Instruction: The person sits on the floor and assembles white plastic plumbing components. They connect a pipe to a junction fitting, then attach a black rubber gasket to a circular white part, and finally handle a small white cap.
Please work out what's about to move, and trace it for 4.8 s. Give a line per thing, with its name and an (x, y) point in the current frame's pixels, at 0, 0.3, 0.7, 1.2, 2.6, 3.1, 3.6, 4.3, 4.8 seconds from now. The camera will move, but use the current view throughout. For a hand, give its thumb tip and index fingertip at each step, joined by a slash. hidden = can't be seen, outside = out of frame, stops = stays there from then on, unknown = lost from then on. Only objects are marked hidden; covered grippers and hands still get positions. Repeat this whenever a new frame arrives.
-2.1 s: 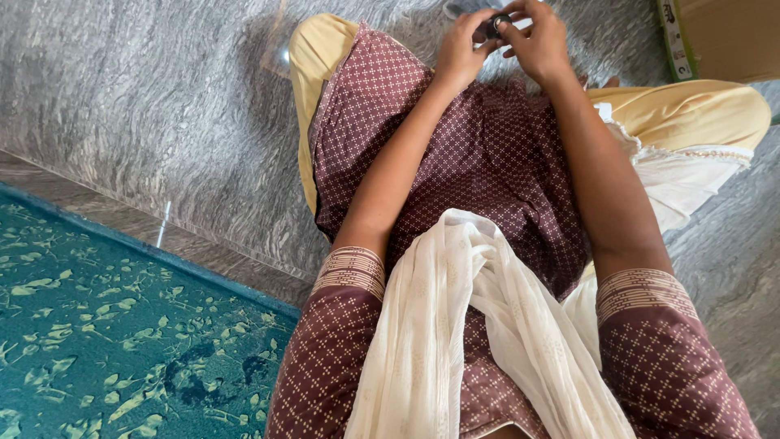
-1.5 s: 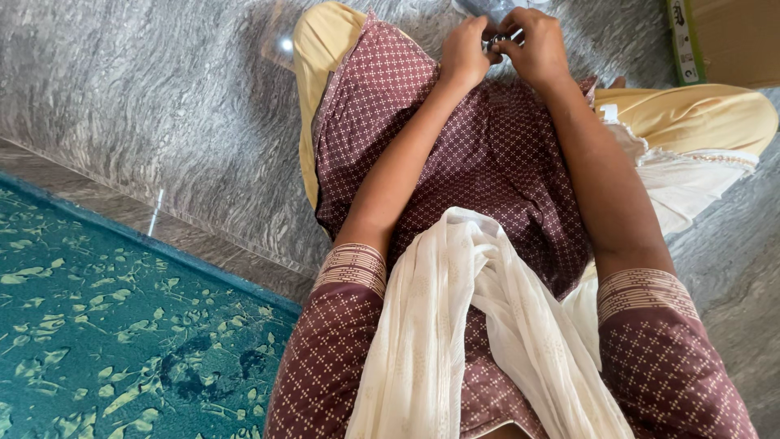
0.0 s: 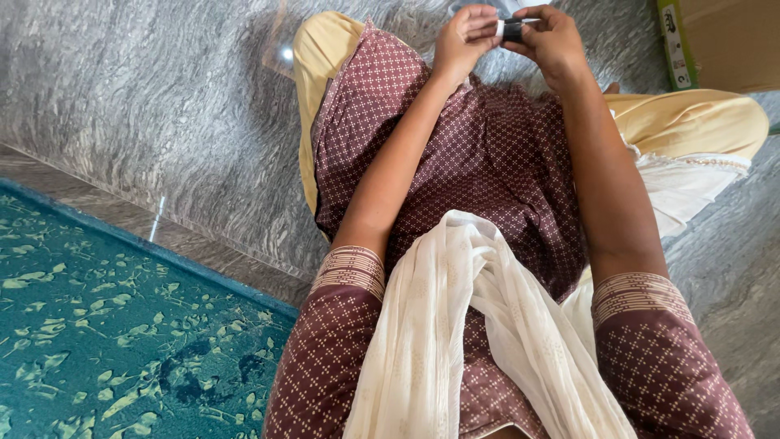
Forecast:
black cylindrical fitting: (514, 30) (513, 16) (507, 10) (513, 9) (514, 9) (542, 6) (520, 20) (512, 9) (512, 8)
small white plastic insert: (500, 28) (499, 17) (491, 13) (498, 10) (498, 10) (495, 10) hidden hidden hidden
left hand: (496, 39)/(493, 13) (496, 22)/(497, 5) (490, 11)/(494, 14) (498, 22)/(500, 2) (499, 17)/(504, 2) (483, 13)/outside (501, 17)/(507, 24) (504, 24)/(503, 13) (501, 19)/(506, 10)
right hand: (524, 26)/(521, 16) (528, 9)/(527, 5) (521, 15)/(523, 3) (526, 13)/(528, 10) outside/(531, 1) (519, 16)/outside (505, 33)/outside (530, 12)/outside (532, 6)/outside

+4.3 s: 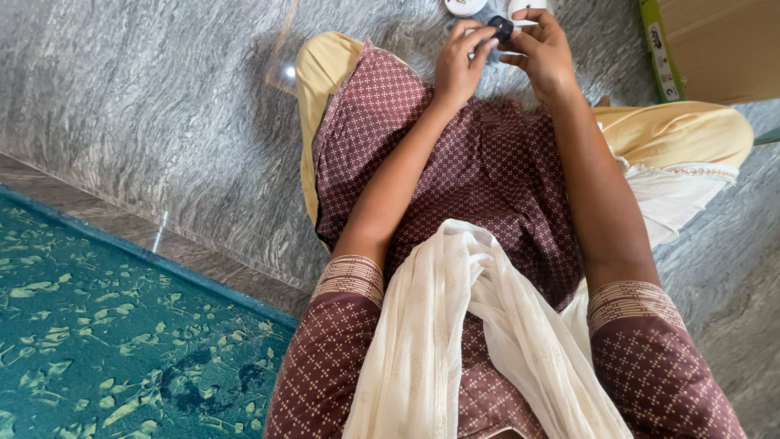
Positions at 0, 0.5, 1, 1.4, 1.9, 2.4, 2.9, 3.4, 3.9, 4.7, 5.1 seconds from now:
black cylindrical fitting: (500, 29) (500, 28) (513, 32) (512, 32) (508, 36) (511, 28) (510, 20) (494, 38) (491, 40) (485, 34) (484, 38)
small white plastic insert: hidden hidden (484, 30) (490, 32) (489, 35) (478, 19) (494, 34) (482, 40) (489, 37) (502, 31) (500, 31)
left hand: (493, 43)/(492, 33) (490, 39)/(494, 30) (481, 37)/(487, 14) (492, 44)/(492, 22) (489, 43)/(490, 26) (473, 28)/(476, 16) (495, 45)/(489, 35) (498, 54)/(484, 30) (496, 45)/(505, 31) (497, 45)/(499, 23) (496, 48)/(497, 21)
right hand: (516, 32)/(517, 18) (518, 26)/(521, 20) (502, 42)/(514, 19) (498, 48)/(509, 20) (497, 51)/(505, 25) (512, 29)/(526, 13) (512, 25)/(524, 18) (501, 38)/(489, 29) (507, 32)/(490, 41) (505, 31)/(503, 30) (502, 34)/(502, 27)

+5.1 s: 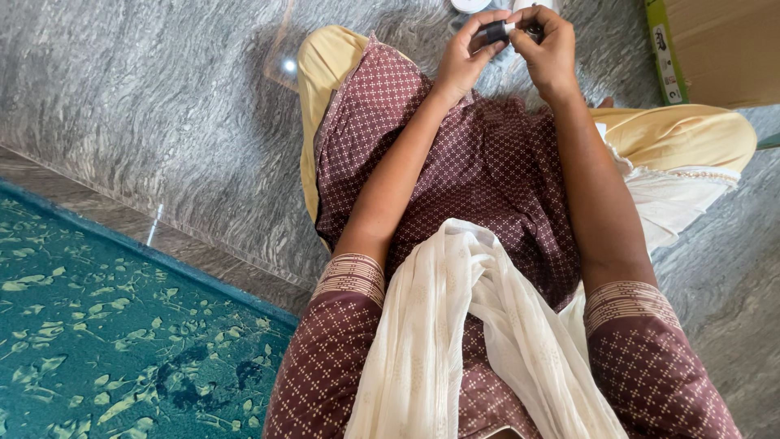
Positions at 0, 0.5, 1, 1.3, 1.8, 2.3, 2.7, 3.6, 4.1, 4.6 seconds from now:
small white plastic insert: (509, 27) (509, 30) (513, 26) (513, 26) (512, 24) (510, 22) (506, 27) (497, 39) (495, 42) (504, 37)
left hand: (504, 44)/(506, 16) (499, 40)/(503, 14) (502, 44)/(503, 14) (501, 46)/(505, 23) (502, 44)/(503, 12) (495, 33)/(496, 28) (491, 28)/(498, 34) (485, 28)/(487, 32) (485, 30)/(484, 35) (495, 36)/(494, 29)
right hand: (511, 30)/(512, 22) (511, 29)/(516, 22) (518, 24)/(522, 19) (525, 16)/(528, 27) (531, 9)/(524, 23) (509, 26)/(519, 19) (512, 25)/(519, 25) (498, 45)/(511, 36) (498, 50)/(510, 42) (505, 43)/(518, 35)

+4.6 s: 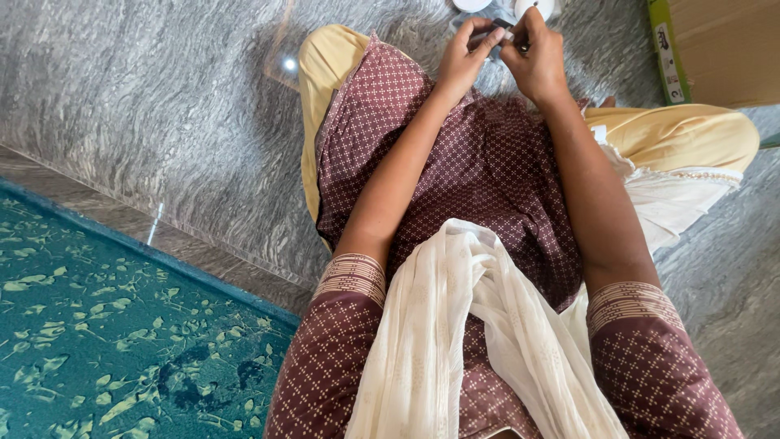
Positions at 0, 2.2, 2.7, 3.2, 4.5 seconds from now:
small yellowish tape roll: hidden (481, 48) (504, 34) (508, 32) (520, 37)
left hand: (498, 34)/(496, 27) (475, 68)/(477, 36) (509, 39)/(497, 36) (506, 45)/(506, 13) (504, 40)/(506, 33)

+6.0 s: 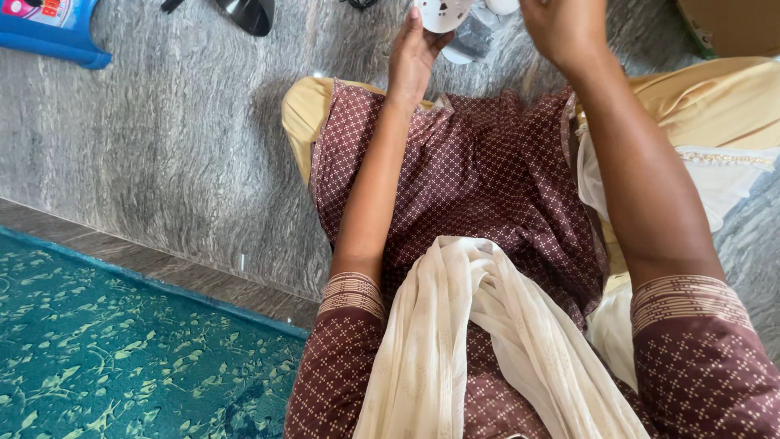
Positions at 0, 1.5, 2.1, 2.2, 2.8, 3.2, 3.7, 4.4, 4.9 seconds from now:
white round plate with holes and metal terminals: (442, 10) (466, 20) (468, 21) (468, 21) (466, 20) (466, 27) (463, 26) (474, 25) (476, 29)
left hand: (413, 18)/(433, 5) (469, 31)/(461, 26) (467, 32)/(459, 29) (466, 31)/(461, 28) (466, 34)/(458, 31) (443, 31)/(450, 15) (455, 33)/(460, 30) (476, 57)/(465, 8) (482, 65)/(468, 10)
right hand: outside/(527, 0) (481, 23)/(484, 18) (481, 21)/(488, 15) (480, 21)/(487, 15) (481, 26)/(486, 17) (490, 14)/(490, 5) (485, 23)/(487, 14) (496, 14)/(492, 11) (490, 11)/(493, 9)

